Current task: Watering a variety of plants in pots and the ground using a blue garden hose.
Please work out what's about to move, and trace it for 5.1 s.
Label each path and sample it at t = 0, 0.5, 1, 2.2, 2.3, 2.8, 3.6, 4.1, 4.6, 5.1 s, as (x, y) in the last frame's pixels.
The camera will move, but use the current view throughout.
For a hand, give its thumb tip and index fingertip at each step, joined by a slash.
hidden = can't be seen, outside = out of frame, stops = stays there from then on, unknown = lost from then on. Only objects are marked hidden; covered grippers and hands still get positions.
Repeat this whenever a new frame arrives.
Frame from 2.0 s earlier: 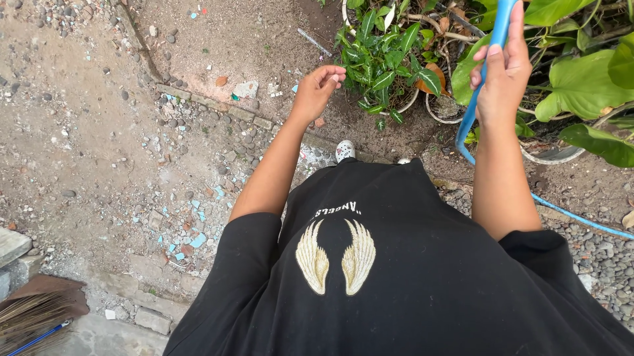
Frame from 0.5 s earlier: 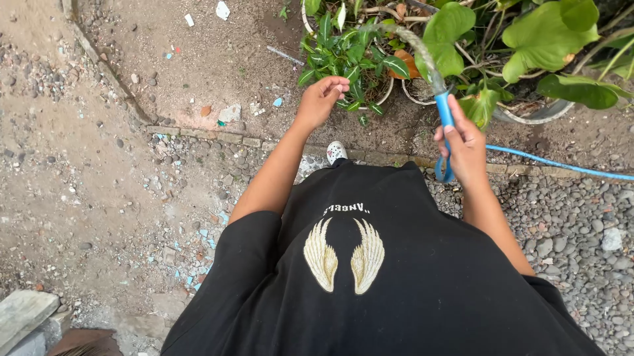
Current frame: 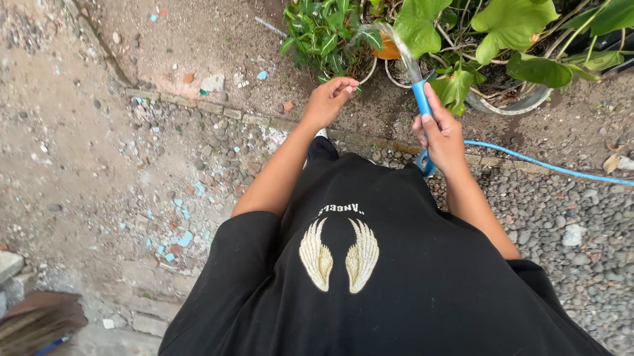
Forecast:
blue garden hose: (426, 119) (440, 125) (444, 133) (433, 150) (436, 152) (446, 154) (448, 152) (456, 156) (485, 169) (510, 187)
left hand: (350, 91)/(355, 84) (338, 119)/(345, 112) (335, 114)/(342, 109) (357, 130)/(364, 125) (359, 132)/(366, 127) (371, 134)/(378, 130) (369, 148)/(372, 141) (373, 151)/(375, 144) (387, 156)/(389, 150) (403, 165)/(406, 158)
right hand: (422, 117)/(427, 88) (438, 122)/(444, 90) (442, 130)/(453, 98) (429, 152)/(437, 123) (433, 153)/(440, 124) (445, 155)/(451, 126) (445, 151)/(453, 122) (453, 156)/(463, 128) (484, 169)/(497, 143) (511, 184)/(529, 160)

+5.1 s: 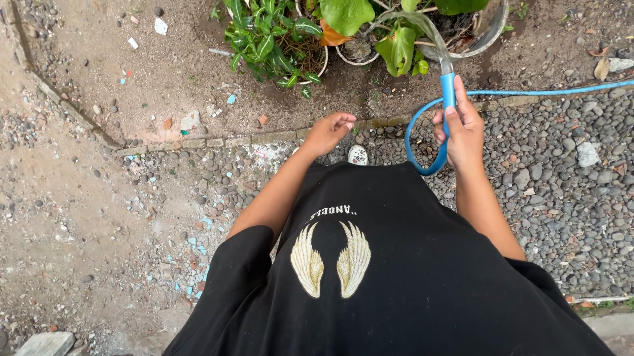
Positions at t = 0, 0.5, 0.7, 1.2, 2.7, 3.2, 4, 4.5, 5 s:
blue garden hose: (449, 111) (457, 113) (458, 102) (479, 89) (521, 82) (524, 101) (506, 96) (361, 77) (221, 66)
left hand: (353, 128)/(355, 122) (366, 125)/(368, 119) (364, 123)/(366, 116) (353, 120)/(354, 114) (372, 114)/(375, 107) (377, 118)/(380, 112) (380, 127)/(384, 119) (368, 111)/(375, 102) (229, 80)/(248, 94)
right hand: (447, 107)/(457, 78) (457, 109)/(468, 81) (457, 97)/(467, 67) (487, 50)/(501, 14) (557, 30)/(571, 10) (565, 53)/(577, 35) (524, 62)/(538, 46) (348, 54)/(349, 27) (206, 45)/(209, 7)

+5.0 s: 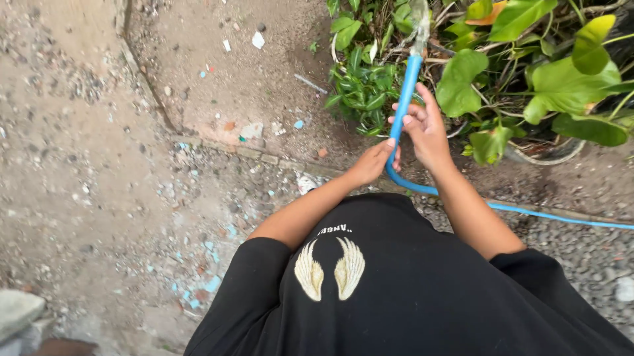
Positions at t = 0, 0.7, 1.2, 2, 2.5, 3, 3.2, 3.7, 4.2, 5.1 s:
blue garden hose: (397, 133) (315, 78) outside outside outside outside outside outside outside outside
left hand: (391, 144)/(397, 161) (310, 42)/(319, 68) outside outside outside/(318, 6) outside outside outside/(345, 18) outside/(353, 22) outside
right hand: (408, 119)/(423, 87) (335, 125)/(352, 130) (293, 38)/(303, 52) (307, 33)/(318, 41) outside outside outside outside outside outside

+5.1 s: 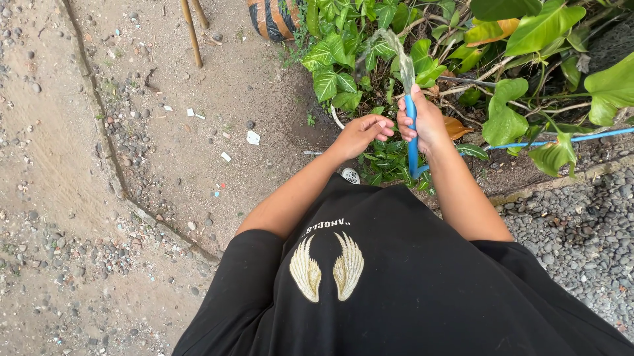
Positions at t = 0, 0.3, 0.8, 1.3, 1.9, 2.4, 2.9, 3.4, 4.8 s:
blue garden hose: (413, 148) (411, 155) (415, 151) (409, 156) (405, 162) (405, 170) (408, 164) (412, 167) (431, 192)
left hand: (383, 122)/(392, 125) (382, 124)/(390, 125) (382, 121)/(389, 123) (402, 119)/(407, 121) (403, 133)/(408, 134) (396, 143)/(401, 136) (394, 133)/(397, 126) (389, 131)/(392, 124) (376, 129)/(384, 126)
right hand: (418, 83)/(402, 106) (416, 91)/(399, 113) (424, 87)/(406, 109) (411, 97)/(395, 115) (413, 103)/(403, 128) (419, 118)/(409, 134) (413, 107)/(404, 125) (419, 111)/(411, 129) (418, 142)/(416, 157)

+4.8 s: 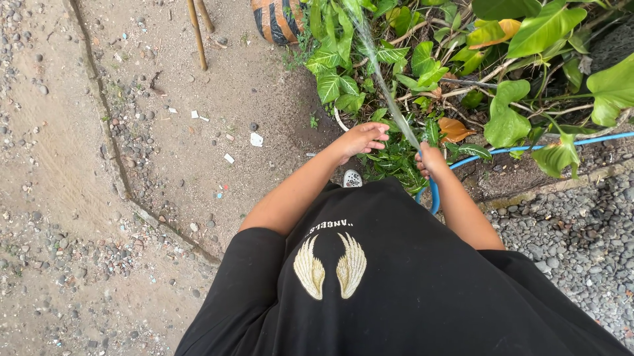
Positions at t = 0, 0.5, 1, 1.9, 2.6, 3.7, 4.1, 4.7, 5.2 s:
blue garden hose: (435, 193) (432, 207) (433, 254) (467, 322) (508, 355) outside outside outside outside
left hand: (381, 129)/(388, 127) (380, 145)/(388, 142) (351, 230)/(359, 222) (427, 286)/(434, 277) (476, 322)/(480, 309) outside/(461, 350) outside outside outside
right hand: (422, 143)/(420, 158) (425, 160)/(423, 177) (465, 212)/(452, 224) (482, 279)/(472, 293) (523, 315)/(515, 328) outside outside outside outside

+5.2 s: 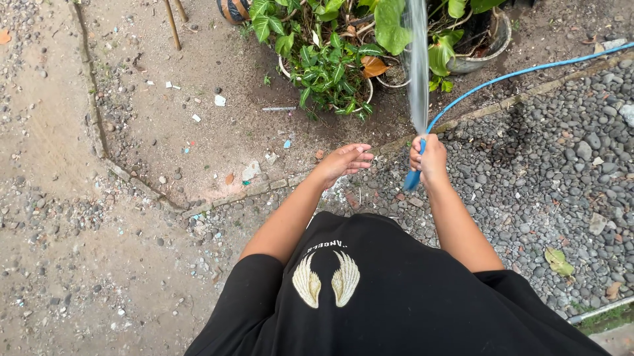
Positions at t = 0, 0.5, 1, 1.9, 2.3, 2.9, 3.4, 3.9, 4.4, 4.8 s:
blue garden hose: (412, 178) (441, 184) (438, 206) (454, 215) (464, 202) (460, 212) (447, 162) (455, 211) (473, 187) (463, 196)
left hand: (361, 148)/(370, 148) (391, 156)/(398, 153) (410, 160)/(417, 158) (417, 168)/(423, 166) (422, 168)/(427, 166) (416, 167)/(422, 164) stops
right hand: (429, 133)/(419, 148) (456, 134)/(448, 149) (446, 158)/(441, 173) (468, 166)/(460, 177) (481, 152)/(472, 164) (466, 160)/(460, 172) (440, 177)/(437, 190) (450, 162)/(444, 175) (492, 140)/(482, 154) (483, 150)/(474, 162)

